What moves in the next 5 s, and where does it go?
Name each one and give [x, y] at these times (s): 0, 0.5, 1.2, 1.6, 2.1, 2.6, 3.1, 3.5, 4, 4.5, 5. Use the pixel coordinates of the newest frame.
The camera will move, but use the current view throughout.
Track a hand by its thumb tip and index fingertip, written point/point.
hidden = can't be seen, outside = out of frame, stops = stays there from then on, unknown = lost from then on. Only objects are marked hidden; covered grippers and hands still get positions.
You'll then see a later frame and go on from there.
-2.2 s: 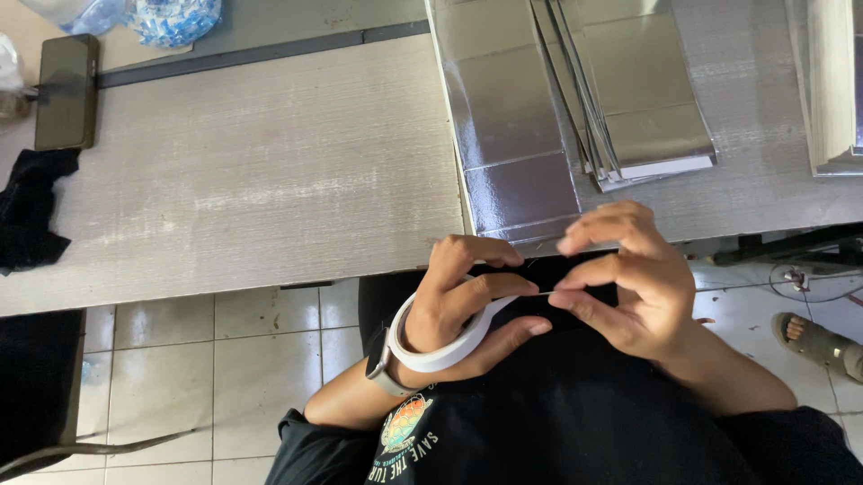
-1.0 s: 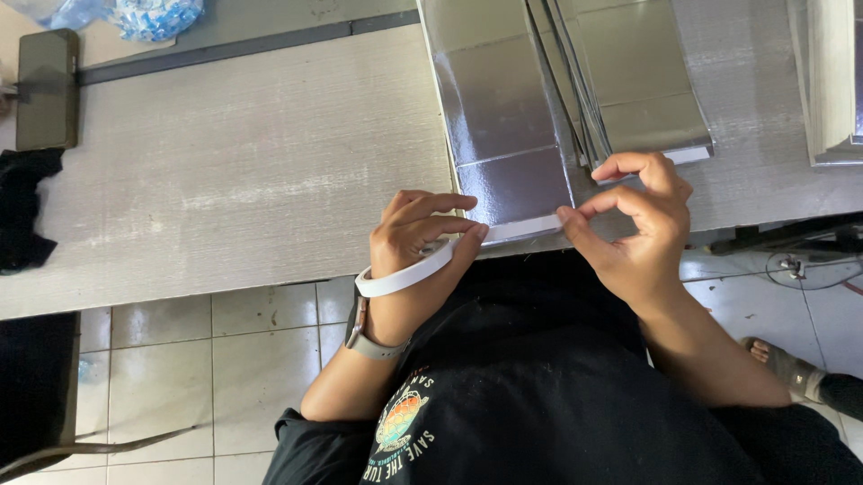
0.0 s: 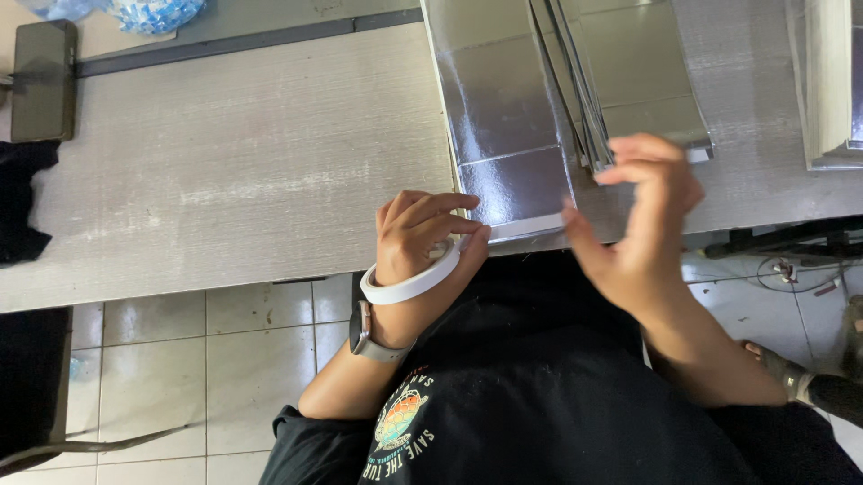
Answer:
white tape roll: [409, 278] [389, 266] [319, 392] [412, 349] [407, 344] [389, 336] [389, 303] [403, 304] [407, 310] [431, 318] [399, 275]
silver foil cardboard sheet: [500, 102] [500, 102] [489, 86] [489, 75] [493, 82] [658, 12] [670, 14] stops
silver foil cardboard sheet: hidden hidden hidden hidden hidden [494, 81] [497, 79] [499, 75] [506, 68] [510, 84] [510, 84]
left hand: [483, 227]/[479, 238] [482, 261]/[478, 219] [397, 323]/[398, 322] [507, 303]/[495, 305] [498, 294]/[490, 298] [474, 278]/[469, 285] [480, 252]/[452, 226] [480, 245]/[465, 228] [503, 262]/[467, 237] [543, 342]/[533, 271] [487, 229]/[480, 220]
right hand: [570, 200]/[606, 179] [490, 222]/[468, 155] [485, 218]/[470, 153] [526, 230]/[511, 195] [522, 258]/[513, 209] [668, 128]/[648, 150] [618, 179]/[600, 184] [566, 234]/[574, 202] [572, 224]/[586, 198] [568, 303]/[576, 290] [578, 200]/[593, 218]

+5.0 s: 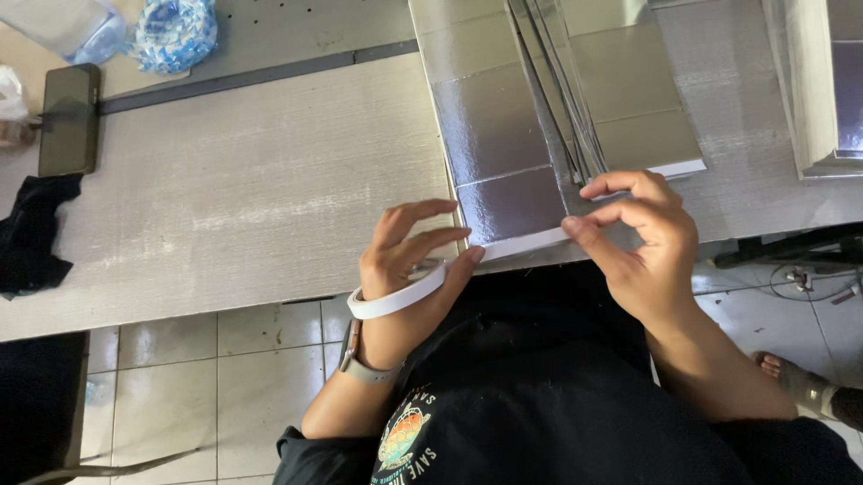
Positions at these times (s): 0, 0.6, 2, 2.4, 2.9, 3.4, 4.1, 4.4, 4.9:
white tape roll: [396, 294] [399, 287] [397, 287] [409, 294] [410, 297] [410, 297] [328, 385] [371, 348] [411, 322]
silver foil cardboard sheet: [489, 119] [489, 119] [490, 125] [493, 122] [490, 123] [486, 116] [487, 114] [488, 124] [612, 68]
left hand: [479, 247]/[472, 238] [476, 244]/[476, 250] [475, 247]/[475, 253] [486, 247]/[481, 256] [488, 247]/[481, 257] [482, 259]/[484, 256] [395, 298]/[391, 317] [445, 277]/[437, 290] [498, 268]/[473, 247]
right hand: [568, 216]/[583, 234] [554, 218]/[575, 232] [551, 228]/[577, 238] [559, 223]/[588, 234] [584, 222]/[626, 199] [492, 251]/[463, 194] [491, 234]/[461, 183] [515, 264]/[508, 213] [689, 145]/[684, 161]

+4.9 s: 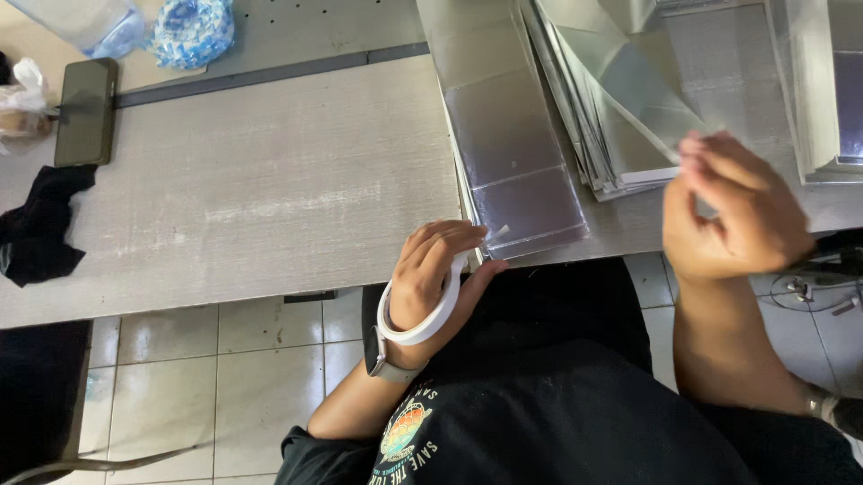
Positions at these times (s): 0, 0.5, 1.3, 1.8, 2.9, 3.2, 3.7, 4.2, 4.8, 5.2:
white tape roll: [418, 313] [416, 307] [420, 317] [441, 325] [411, 282] [411, 283] [410, 290] [393, 276] [337, 356] [385, 329]
silver foil cardboard sheet: [502, 121] [502, 112] [502, 113] [502, 119] [502, 119] [502, 119] [502, 119] [502, 119] [488, 110] [505, 122]
left hand: [504, 262]/[480, 240] [491, 254]/[468, 241] [511, 268]/[478, 245] [535, 339]/[525, 261] [487, 238]/[481, 242] [486, 239]/[478, 244] [480, 236]/[472, 247] [474, 258]/[468, 242] [400, 269]/[401, 285] [457, 263]/[450, 279]
right hand: [694, 145]/[689, 160] [659, 195]/[637, 185] [563, 245]/[574, 222] [566, 287]/[573, 284] [554, 217]/[581, 237] [552, 222]/[583, 240] [546, 215]/[574, 185] [482, 234]/[448, 183] [477, 239]/[466, 177] [547, 210]/[546, 214]

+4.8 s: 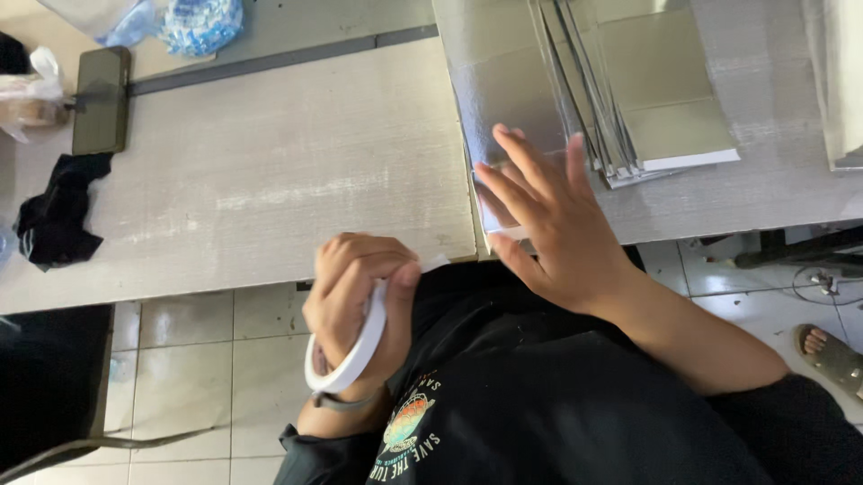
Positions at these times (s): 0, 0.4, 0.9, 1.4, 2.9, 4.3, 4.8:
white tape roll: [348, 348] [396, 321] [424, 303] [427, 301] [454, 304] [436, 315] [454, 300]
silver foil cardboard sheet: [502, 97] [519, 109] [670, 58] [676, 57] [669, 60] stops
silver foil cardboard sheet: hidden hidden [511, 107] [509, 102] [532, 95] [515, 105] [515, 105]
left hand: [412, 261]/[412, 276] [469, 255]/[462, 271] [517, 257]/[490, 234] [506, 247]/[486, 229] [529, 250]/[532, 241] [536, 278]/[507, 234] [551, 303]/[512, 200]
right hand: [490, 231]/[479, 166] [562, 200]/[562, 204] [649, 140]/[642, 157] [572, 240]/[575, 200] [640, 169]/[683, 145] [585, 235]/[589, 215] [588, 241]/[593, 240]

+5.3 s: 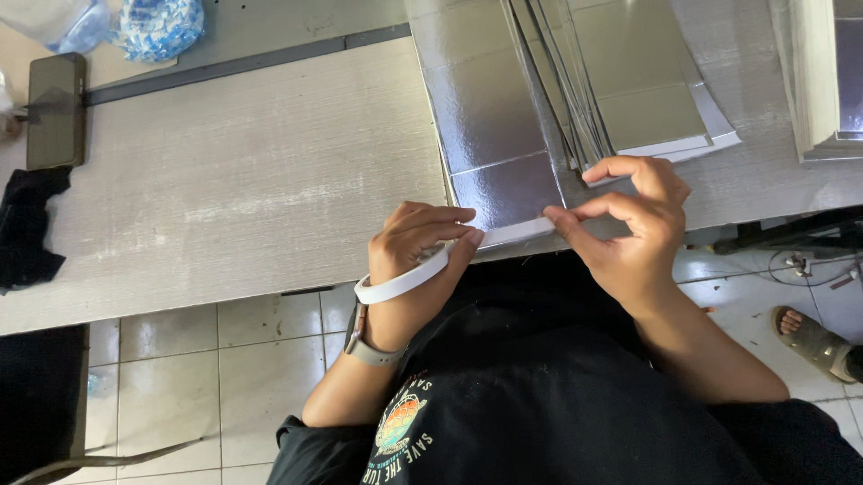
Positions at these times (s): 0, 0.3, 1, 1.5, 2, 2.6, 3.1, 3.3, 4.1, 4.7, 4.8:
white tape roll: [402, 279] [402, 278] [401, 279] [403, 284] [384, 274] [328, 368] [372, 333] [393, 325] [421, 323] stops
silver foil cardboard sheet: [485, 105] [485, 105] [485, 105] [485, 105] [485, 105] [471, 104] [477, 107] [544, 78] [633, 63] stops
left hand: [478, 231]/[477, 236] [477, 232]/[476, 237] [476, 233]/[474, 239] [477, 237]/[473, 246] [464, 259]/[470, 225] [376, 274]/[383, 292] [442, 258]/[435, 273] [471, 263]/[463, 273] [516, 284]/[502, 266] stops
right hand: [547, 202]/[576, 223] [542, 207]/[573, 224] [541, 210]/[570, 226] [572, 203]/[612, 184] [476, 227]/[430, 181] [472, 224]/[432, 173] [530, 217]/[515, 195] [588, 154]/[598, 166] [545, 271]/[552, 257] [543, 254]/[552, 261] [545, 252]/[554, 259]

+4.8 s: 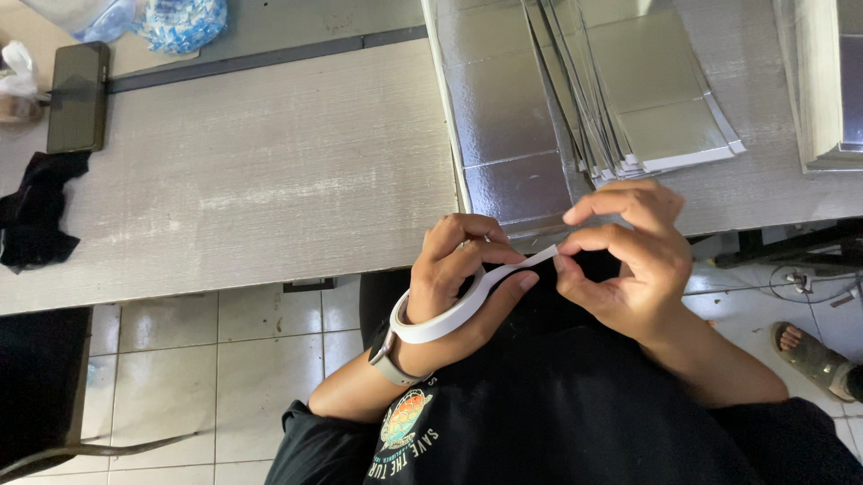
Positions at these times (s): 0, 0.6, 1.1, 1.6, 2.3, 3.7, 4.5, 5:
white tape roll: [437, 311] [414, 313] [441, 314] [401, 273] [398, 267] [400, 272] [353, 335] [393, 318]
left hand: [531, 274]/[521, 259] [509, 268]/[488, 254] [540, 294]/[527, 266] [486, 247]/[480, 230] [474, 230]/[470, 234] [472, 232]/[470, 242] [411, 245]/[407, 261] [463, 248]/[460, 260]
right hand: [558, 245]/[567, 252] [561, 274]/[586, 274] [565, 268]/[572, 270] [593, 214]/[601, 227] [562, 205]/[581, 219] [492, 226]/[461, 187] [488, 216]/[452, 177] [535, 250]/[520, 199]

